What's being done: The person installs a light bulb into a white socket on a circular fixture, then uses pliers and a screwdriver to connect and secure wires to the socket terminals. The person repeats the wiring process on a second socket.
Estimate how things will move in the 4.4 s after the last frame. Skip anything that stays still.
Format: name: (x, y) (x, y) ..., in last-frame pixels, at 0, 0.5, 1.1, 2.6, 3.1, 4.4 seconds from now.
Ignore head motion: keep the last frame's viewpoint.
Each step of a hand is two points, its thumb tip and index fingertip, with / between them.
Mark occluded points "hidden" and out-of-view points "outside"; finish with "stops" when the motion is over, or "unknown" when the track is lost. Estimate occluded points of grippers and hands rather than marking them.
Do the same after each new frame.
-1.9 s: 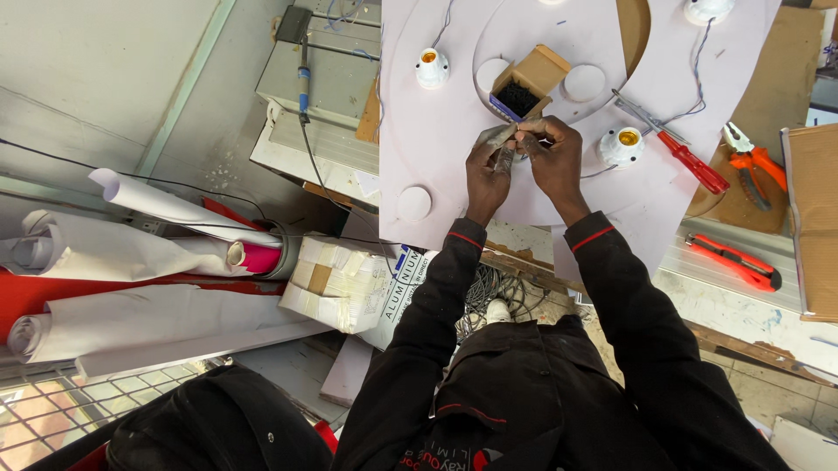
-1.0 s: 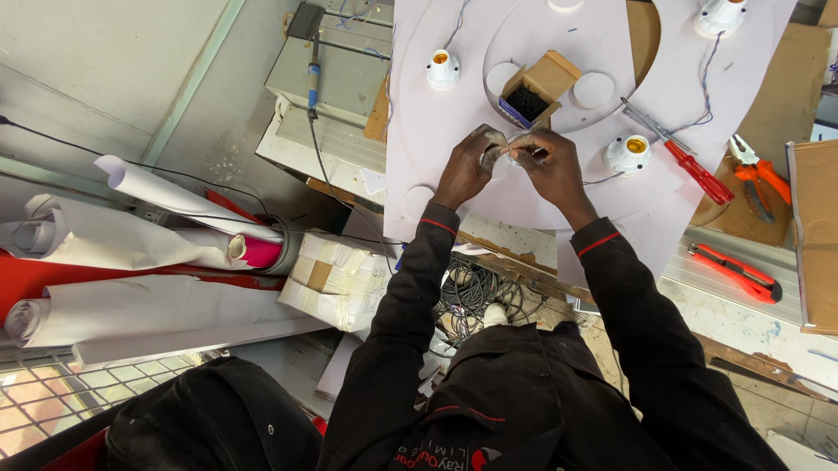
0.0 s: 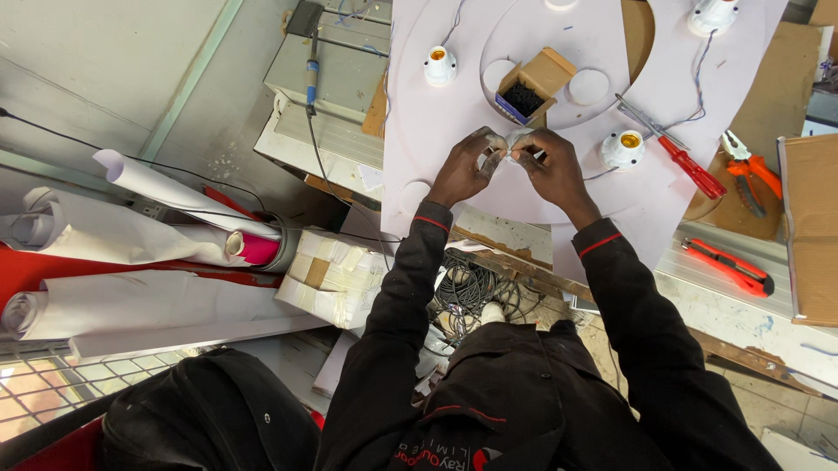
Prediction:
white bulb socket: (516, 144) (516, 144) (510, 151) (481, 141) stops
twisted blue and white wire: (591, 178) (607, 179) (602, 181) (564, 179) (539, 175) (549, 172)
left hand: (504, 151)/(509, 148) (515, 164)/(513, 124) (524, 170)/(507, 130) (509, 155)/(481, 121) (507, 156)/(487, 123) (511, 160)/(490, 122)
right hand: (515, 149)/(514, 145) (535, 137)/(533, 136) (531, 140)/(526, 128) (524, 157)/(522, 153) (498, 143)/(507, 141) (515, 145)/(516, 149)

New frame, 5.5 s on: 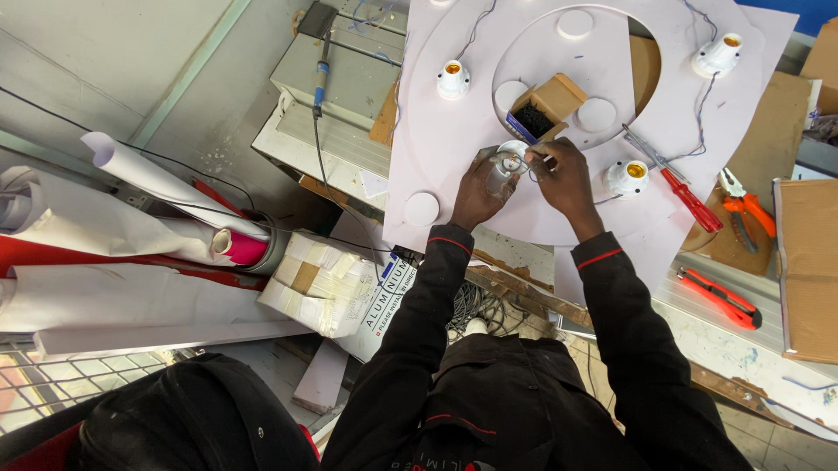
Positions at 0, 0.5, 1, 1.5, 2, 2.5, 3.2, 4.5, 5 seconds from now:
red-handled screwdriver: (680, 190) (680, 190) (680, 190) (680, 190) (680, 190) (676, 190) (673, 141) (631, 144) (631, 132)
twisted blue and white wire: (600, 201) (578, 188) stops
left hand: (521, 174)/(510, 154) (517, 173)/(509, 149) (523, 173)/(509, 149) (518, 166)/(510, 144) (523, 162)/(533, 158) (520, 160)/(521, 155) (505, 152)/(508, 147) (514, 153)/(516, 149) (522, 151)/(521, 148)
right hand: (528, 154)/(527, 151) (605, 137)/(602, 134) (593, 141)/(598, 144) (542, 146)/(534, 143) (527, 159)/(525, 158) (666, 187)/(682, 177) (657, 175)/(675, 159) (680, 127)/(692, 131) (660, 122)/(694, 89)

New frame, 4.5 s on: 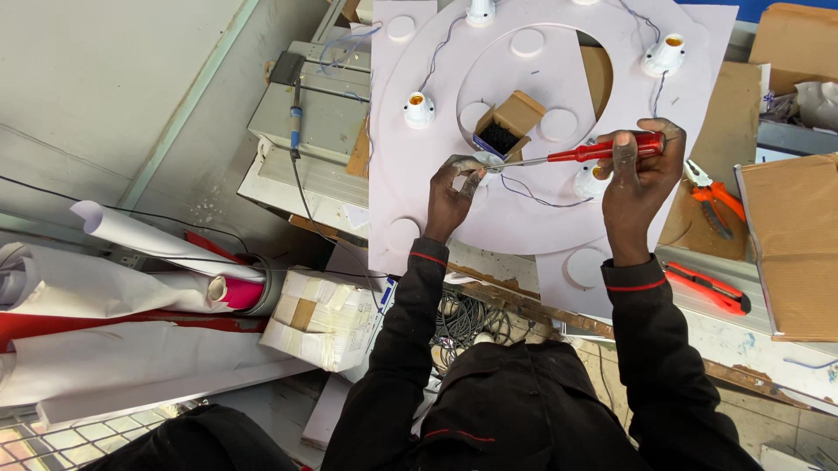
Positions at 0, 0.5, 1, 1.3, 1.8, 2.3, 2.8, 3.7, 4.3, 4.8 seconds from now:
red-handled screwdriver: (585, 152) (581, 141) (562, 101) (552, 89) (536, 90) (525, 91) (517, 96) (510, 105) (499, 114) (507, 115)
left hand: (483, 170)/(484, 167) (491, 167)/(490, 164) (485, 159)/(498, 156) (479, 162)/(493, 161) (476, 165)/(489, 164) (496, 178)/(496, 166) (494, 180)/(490, 172) stops
right hand: (626, 131)/(640, 132) (606, 129)/(632, 94) (562, 84)/(578, 53) (545, 74)/(558, 47) (526, 74)/(534, 46) (514, 83)/(517, 49) (505, 80)/(515, 49) (498, 97)/(503, 65) (489, 111)/(484, 81) (497, 111)/(500, 75)

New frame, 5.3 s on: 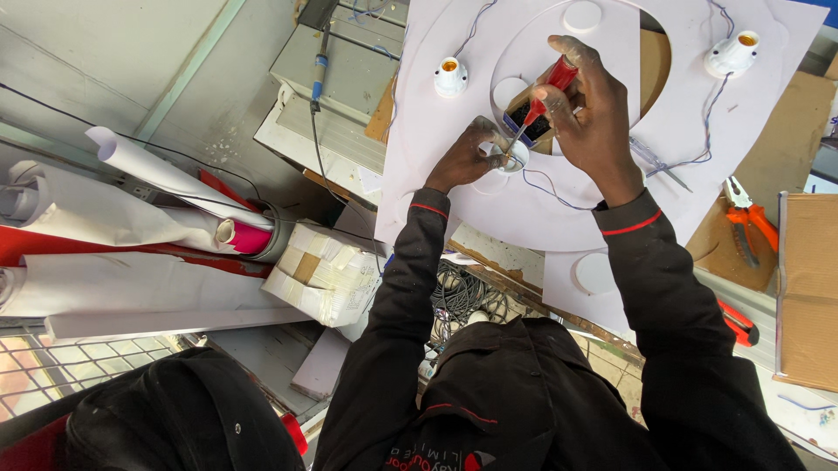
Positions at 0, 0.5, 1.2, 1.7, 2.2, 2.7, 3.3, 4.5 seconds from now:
right hand: (540, 85)/(551, 46) (552, 78)/(566, 38) (548, 79)/(567, 39) (539, 80)/(553, 39) (531, 87)/(543, 47) (529, 85)/(540, 45) (521, 89)/(531, 48) (509, 93)/(521, 50)

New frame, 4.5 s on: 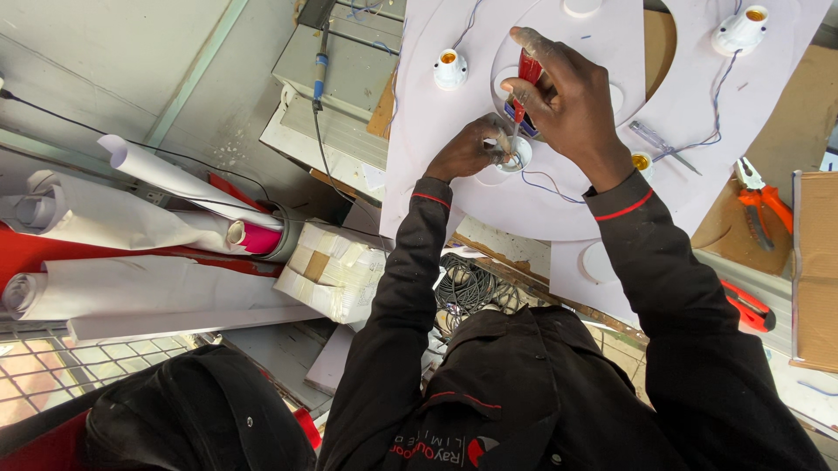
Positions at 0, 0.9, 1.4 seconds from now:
right hand: (505, 79)/(515, 35) (522, 95)/(509, 41) (520, 90)/(517, 50)

